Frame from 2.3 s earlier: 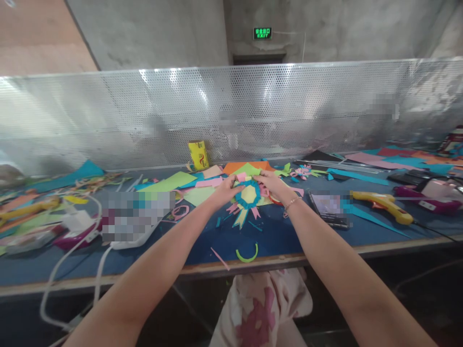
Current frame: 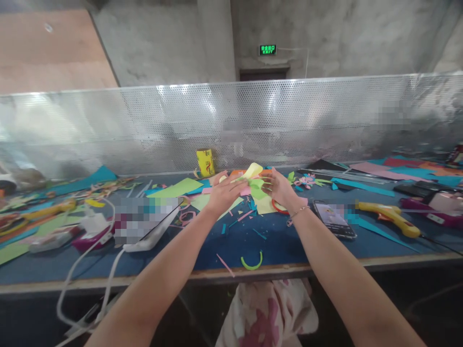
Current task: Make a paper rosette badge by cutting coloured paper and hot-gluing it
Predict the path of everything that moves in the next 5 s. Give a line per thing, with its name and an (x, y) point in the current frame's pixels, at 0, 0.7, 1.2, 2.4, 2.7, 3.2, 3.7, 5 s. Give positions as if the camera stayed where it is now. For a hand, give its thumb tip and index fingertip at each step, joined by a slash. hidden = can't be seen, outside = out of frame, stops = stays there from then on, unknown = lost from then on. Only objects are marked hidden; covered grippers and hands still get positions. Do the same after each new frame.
multicoloured paper rosette badge: (253, 181) (256, 184) (260, 188) (257, 189) (249, 187) (247, 184) (248, 186) (239, 176)
left hand: (240, 189)/(249, 187) (248, 199)/(256, 200) (250, 199)/(259, 201) (249, 194)/(248, 177) (245, 185)/(233, 171) (243, 184)/(228, 176) (240, 183)/(228, 173) (245, 183)/(241, 175)
right hand: (272, 169)/(265, 177) (259, 184)/(264, 170) (258, 189)/(261, 183) unknown

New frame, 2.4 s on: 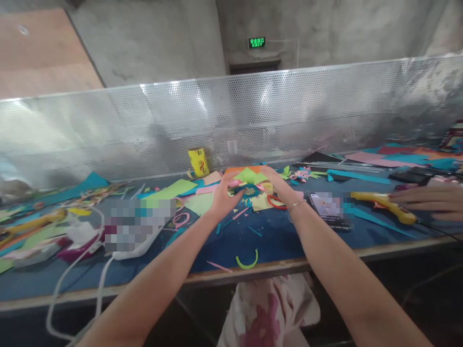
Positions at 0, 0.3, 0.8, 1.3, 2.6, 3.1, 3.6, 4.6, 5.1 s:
multicoloured paper rosette badge: (250, 185) (242, 184) (239, 181) (240, 183) (230, 173) (236, 177) stops
left hand: (242, 191)/(239, 174) (237, 183)/(224, 169) (235, 181)/(220, 173) (231, 180)/(219, 171) (237, 181)/(233, 172) (237, 184)/(234, 179) (235, 182)/(231, 177) unknown

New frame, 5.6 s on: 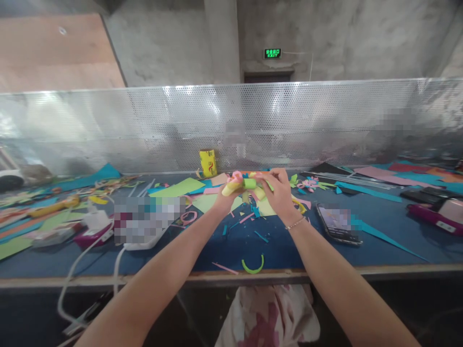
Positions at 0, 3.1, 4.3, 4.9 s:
multicoloured paper rosette badge: (246, 184) (254, 216) (247, 212) (246, 212)
yellow hot glue gun: hidden (372, 144) (268, 199) (267, 199)
left hand: (247, 189)/(243, 182) (263, 221)/(257, 215) (243, 215)/(249, 204) (244, 215)/(250, 203)
right hand: (263, 182)/(256, 179) (372, 158)/(395, 149) (275, 207)/(279, 203) (283, 206)/(280, 201)

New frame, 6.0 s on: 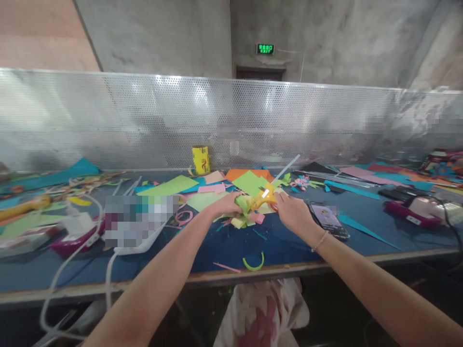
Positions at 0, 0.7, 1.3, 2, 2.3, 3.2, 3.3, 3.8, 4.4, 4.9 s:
yellow hot glue gun: (265, 198) (266, 196) (269, 196) (264, 196) (266, 196) (284, 192) stops
left hand: (244, 214)/(248, 200) (243, 214)/(248, 201) (242, 214)/(248, 200) (245, 215)/(249, 203) (244, 214)/(250, 203) (248, 217)/(249, 223) (252, 217)/(250, 223) (262, 219)/(253, 220) (251, 226)/(252, 212) (244, 215)/(244, 208)
right hand: (281, 204)/(276, 198) (273, 205)/(278, 198) (285, 205)/(280, 196) (279, 206)/(276, 198) (281, 205)/(278, 198) (287, 200)/(295, 200) stops

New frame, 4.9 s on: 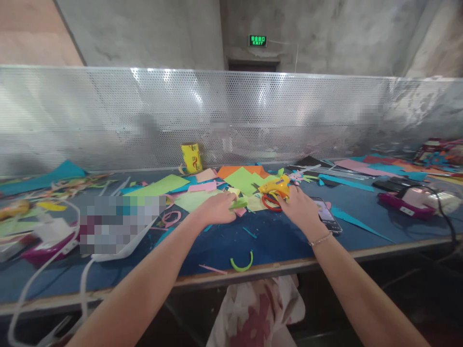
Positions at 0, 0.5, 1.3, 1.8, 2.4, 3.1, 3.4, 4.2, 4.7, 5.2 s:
multicoloured paper rosette badge: (238, 202) (234, 202) (229, 205) (228, 206) (228, 205) (229, 206) (228, 205) (229, 205) (233, 204) (236, 204)
yellow hot glue gun: (277, 187) (272, 190) (248, 195) (240, 195) (240, 195) (241, 195) (240, 195) (244, 196) (272, 184) (313, 196)
left hand: (233, 214)/(235, 206) (233, 209)/(229, 209) (227, 205)/(229, 207) (225, 205)/(228, 207) (225, 206)/(227, 207) (227, 206)/(229, 206) (226, 206)/(230, 207) (228, 206)/(229, 208) (229, 210)/(231, 212) (235, 212)/(234, 215)
right hand: (279, 197)/(289, 194) (272, 200)/(284, 195) (257, 207)/(263, 199) (254, 203)/(254, 194) (258, 202)/(253, 189) (259, 202)/(253, 190) (257, 203)/(251, 190) (261, 201)/(255, 189) (277, 197)/(286, 188) (318, 204)/(319, 208)

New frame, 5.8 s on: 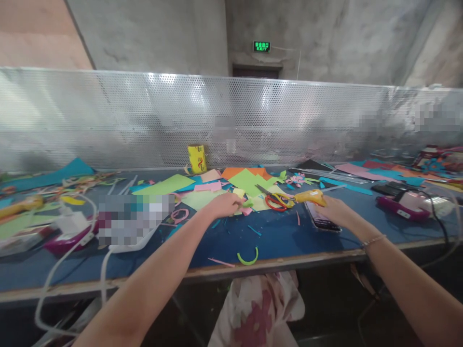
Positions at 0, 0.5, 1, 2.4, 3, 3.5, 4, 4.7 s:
multicoloured paper rosette badge: (242, 201) (242, 201) (241, 201) (243, 191) (235, 182) (237, 184) (246, 179) (237, 179)
yellow hot glue gun: (311, 198) (288, 179) hidden (277, 170) (359, 188) (360, 194) stops
left hand: (235, 207)/(242, 211) (241, 208)/(240, 205) (236, 204)/(232, 192) (240, 188)/(236, 181) (236, 188)/(231, 182) (237, 188)/(231, 174) (233, 188)/(236, 181) (234, 183)/(232, 179)
right hand: (316, 205)/(317, 205) (287, 191)/(288, 190) unknown

